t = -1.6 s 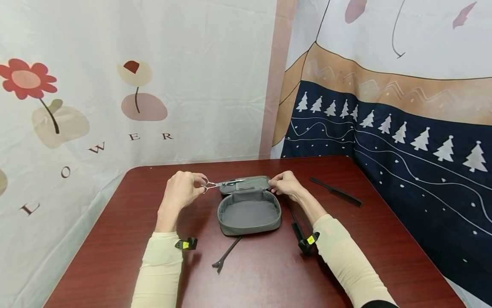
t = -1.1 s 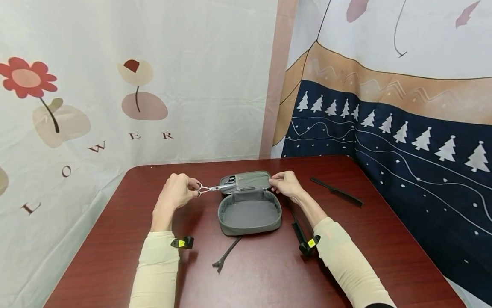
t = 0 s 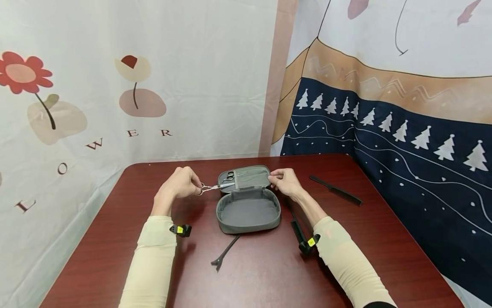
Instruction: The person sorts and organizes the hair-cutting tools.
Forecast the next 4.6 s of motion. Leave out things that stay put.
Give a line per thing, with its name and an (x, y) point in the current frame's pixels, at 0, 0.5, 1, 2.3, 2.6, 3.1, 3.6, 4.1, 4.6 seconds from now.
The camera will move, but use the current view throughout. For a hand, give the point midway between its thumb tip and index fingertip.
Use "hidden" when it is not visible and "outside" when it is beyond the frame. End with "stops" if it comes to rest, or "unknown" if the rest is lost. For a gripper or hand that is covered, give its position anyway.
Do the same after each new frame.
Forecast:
silver hair scissors: (214, 187) (221, 186) (226, 185) stops
left hand: (193, 192) (201, 190) (207, 189) stops
right hand: (262, 177) (262, 177) (262, 176) (261, 180) (261, 181) (262, 171) (239, 173) (228, 180) (230, 185)

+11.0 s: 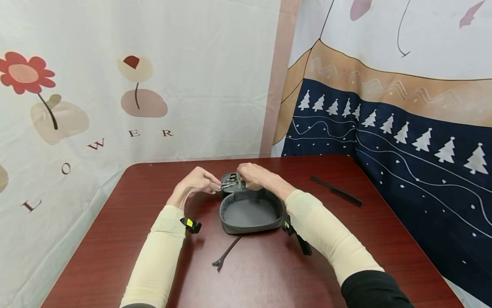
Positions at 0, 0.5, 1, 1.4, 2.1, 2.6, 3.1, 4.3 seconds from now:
left hand: (213, 188) (215, 186) (219, 184) (221, 183) (227, 183) (226, 182) (225, 181) (221, 181)

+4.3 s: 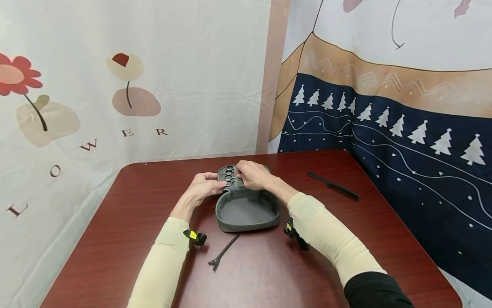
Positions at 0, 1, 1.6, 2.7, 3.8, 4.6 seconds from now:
black comb with rounded handle: (334, 186) (334, 186) (334, 186) (339, 188) (336, 188) (332, 170)
right hand: (231, 177) (265, 172) (312, 174) (332, 186) (333, 187) (327, 170)

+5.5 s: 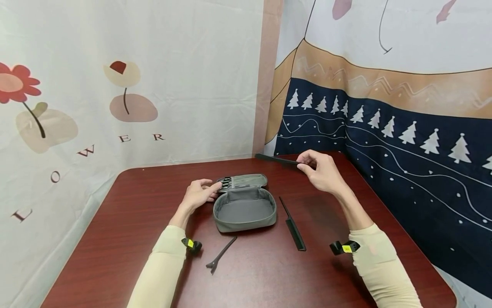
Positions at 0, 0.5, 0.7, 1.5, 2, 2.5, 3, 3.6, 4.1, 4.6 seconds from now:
black comb with rounded handle: (285, 162) (274, 164) (268, 166) (257, 176) (253, 180) (253, 182) (253, 183) (251, 183) (239, 184) (235, 189)
left hand: (210, 182) (205, 166) (211, 162) (235, 178) (234, 183) (234, 185) (234, 188) (223, 187) (212, 188) (213, 193)
right hand: (292, 165) (281, 167) (277, 169) (261, 177) (259, 180) (259, 183) (257, 184) (275, 170) (270, 191) (268, 204)

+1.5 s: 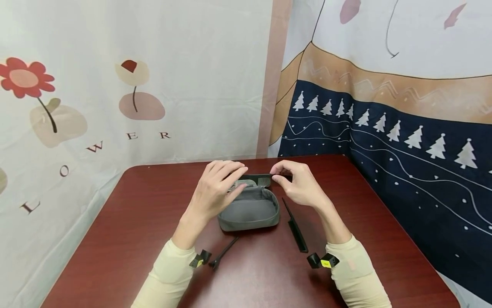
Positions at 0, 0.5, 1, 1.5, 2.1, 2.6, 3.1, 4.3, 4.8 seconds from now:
black comb with rounded handle: (261, 175) (257, 179) (257, 181) (257, 182) (255, 182) (243, 183) (239, 188) (247, 200) (249, 204)
left hand: (239, 176) (238, 181) (238, 184) (238, 187) (228, 185) (216, 186) (218, 191) (228, 206) (233, 208)
right hand: (265, 177) (263, 179) (263, 182) (261, 183) (280, 170) (274, 192) (271, 204) stops

